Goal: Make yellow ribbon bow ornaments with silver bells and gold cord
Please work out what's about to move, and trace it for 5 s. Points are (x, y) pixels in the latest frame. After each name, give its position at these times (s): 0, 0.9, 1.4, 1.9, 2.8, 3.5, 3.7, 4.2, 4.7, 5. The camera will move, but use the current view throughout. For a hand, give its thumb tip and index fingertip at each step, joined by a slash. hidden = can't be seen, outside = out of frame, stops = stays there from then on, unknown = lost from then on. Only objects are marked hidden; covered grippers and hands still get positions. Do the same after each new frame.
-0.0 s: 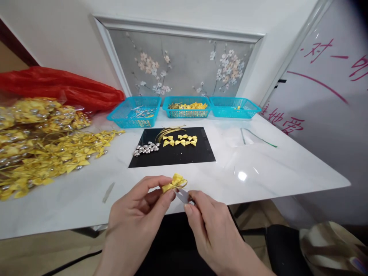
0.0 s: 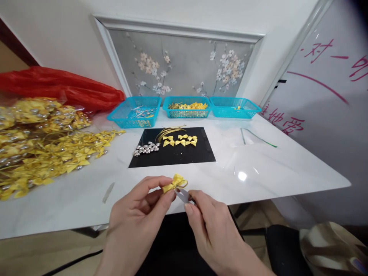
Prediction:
yellow ribbon bow with bell and gold cord loop: (176, 182) (176, 188) (180, 190) (184, 199) (181, 204) (183, 200) (183, 200) (178, 201) (127, 209) (104, 207)
metal thread snips: (185, 197) (242, 159) (250, 166) stops
left hand: (178, 189)/(174, 183) (177, 187)/(172, 178) (184, 189)/(182, 178) (182, 198)/(185, 195) (183, 200)/(188, 205) (177, 205)/(176, 184) (171, 203)/(172, 188) (171, 198)/(172, 186) (140, 211)/(136, 193) (100, 202)/(98, 199)
right hand: (190, 203)/(182, 208) (241, 161)/(238, 158) (188, 187)/(189, 197) (193, 193)/(186, 191) (195, 198)/(189, 210) (191, 201)/(189, 205) (193, 201)/(191, 203) (189, 201)/(183, 191) (143, 200)/(132, 195) (93, 192)/(82, 190)

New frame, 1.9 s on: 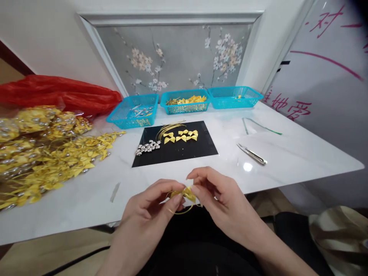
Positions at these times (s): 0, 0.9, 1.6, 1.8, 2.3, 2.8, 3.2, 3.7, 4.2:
yellow ribbon bow with bell and gold cord loop: (185, 195) (183, 199) (184, 196) (184, 196) (179, 197) (131, 208) (109, 207) (55, 222) (86, 178)
left hand: (183, 194)/(187, 191) (184, 195)/(190, 201) (179, 201)/(177, 181) (173, 200)/(173, 184) (172, 195)/(173, 183) (144, 209)/(138, 192) (104, 203)/(102, 201) (51, 219)/(59, 215) (31, 222)/(52, 211)
right hand: (194, 188)/(187, 187) (197, 193)/(191, 205) (192, 196)/(191, 200) (194, 196)/(193, 198) (191, 196)/(184, 187) (144, 199)/(133, 195) (94, 195)/(83, 194) (59, 222)/(54, 232) (76, 182)/(83, 176)

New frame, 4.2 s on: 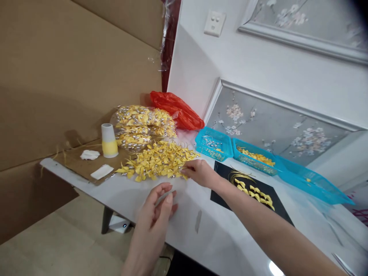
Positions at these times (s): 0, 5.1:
left hand: (171, 191)/(171, 188) (269, 224)/(253, 212)
right hand: (178, 171)/(179, 168) outside

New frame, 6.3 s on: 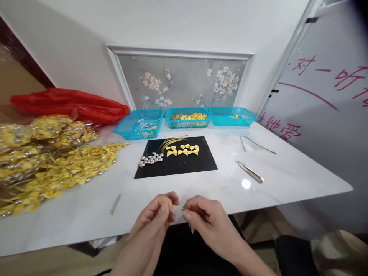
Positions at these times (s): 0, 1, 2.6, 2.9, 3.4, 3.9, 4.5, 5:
sewing needle with yellow thread: (182, 209) (185, 222) (256, 173) (251, 167) hidden hidden (210, 195) (204, 196)
yellow ribbon bow: (172, 153) (172, 153) (172, 153) (172, 153) (172, 153) (172, 153) (175, 155) (202, 190)
left hand: (172, 198)/(169, 217) (179, 215)/(176, 226) (169, 211)/(153, 216) (165, 165)/(163, 166) (169, 145)/(167, 140) (173, 151)/(172, 146) (178, 153)/(175, 148) (199, 189)/(201, 195)
right hand: (185, 212)/(183, 216) (188, 209)/(196, 228) (269, 171)/(267, 175) (254, 167)/(247, 180) unknown

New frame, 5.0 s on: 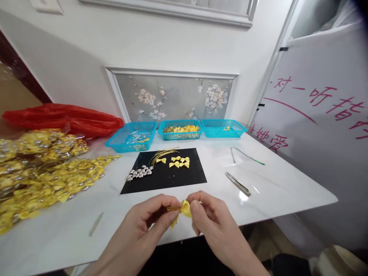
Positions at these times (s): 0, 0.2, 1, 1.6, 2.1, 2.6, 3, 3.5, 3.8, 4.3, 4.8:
sewing needle with yellow thread: (188, 215) (185, 216) (170, 219) (156, 225) (165, 225) hidden hidden hidden hidden hidden hidden
yellow ribbon bow: (181, 210) (174, 216) (150, 220) (152, 219) (155, 229) (151, 238) (150, 242) (146, 247) (148, 246) (144, 248) (143, 249)
left hand: (181, 209)/(184, 214) (178, 222)/(178, 207) (152, 226)/(147, 218) (151, 233)/(148, 220) (151, 228)/(150, 228) (151, 233)/(154, 232) (154, 237)/(158, 243) (149, 242)/(154, 239) (150, 244)/(153, 240) (149, 245)/(154, 242) (150, 247)/(154, 243)
right hand: (188, 197)/(186, 211) (180, 201)/(184, 221) (176, 222)/(169, 216) (168, 224)/(154, 231) (175, 221)/(160, 232) (164, 232)/(158, 243) (166, 235)/(157, 247) (168, 237)/(152, 250) (170, 238)/(153, 249) (168, 241)/(156, 248) (167, 240)/(159, 245)

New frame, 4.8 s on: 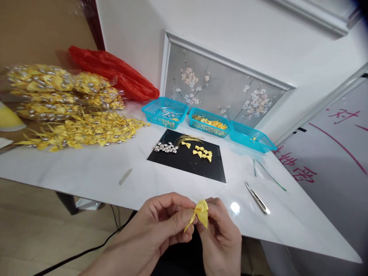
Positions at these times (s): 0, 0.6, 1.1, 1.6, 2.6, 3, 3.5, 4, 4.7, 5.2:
sewing needle with yellow thread: hidden hidden hidden hidden (211, 245) (207, 209) (217, 200) (211, 203) (200, 199) (192, 205)
yellow ribbon bow: (199, 212) (197, 213) (193, 198) (190, 196) (189, 197) (186, 193) stops
small silver bell: hidden hidden hidden hidden hidden hidden hidden (155, 148) (184, 192) (188, 197)
left hand: (199, 212)/(194, 210) (197, 209)/(193, 213) (187, 203)/(193, 206) (182, 197)/(188, 200) (184, 196)/(186, 199) (183, 191)/(186, 197) (154, 157)/(157, 157) (161, 151)/(160, 145) (189, 190)/(184, 189) (193, 199)/(190, 192)
right hand: (197, 212)/(191, 213) (197, 209)/(193, 201) (202, 203)/(190, 204) (203, 203)/(192, 207) (235, 225)/(229, 236) (216, 191)/(211, 199) (224, 189)/(218, 194) (219, 192)/(211, 197) (206, 198)/(197, 203) (201, 205)/(188, 210)

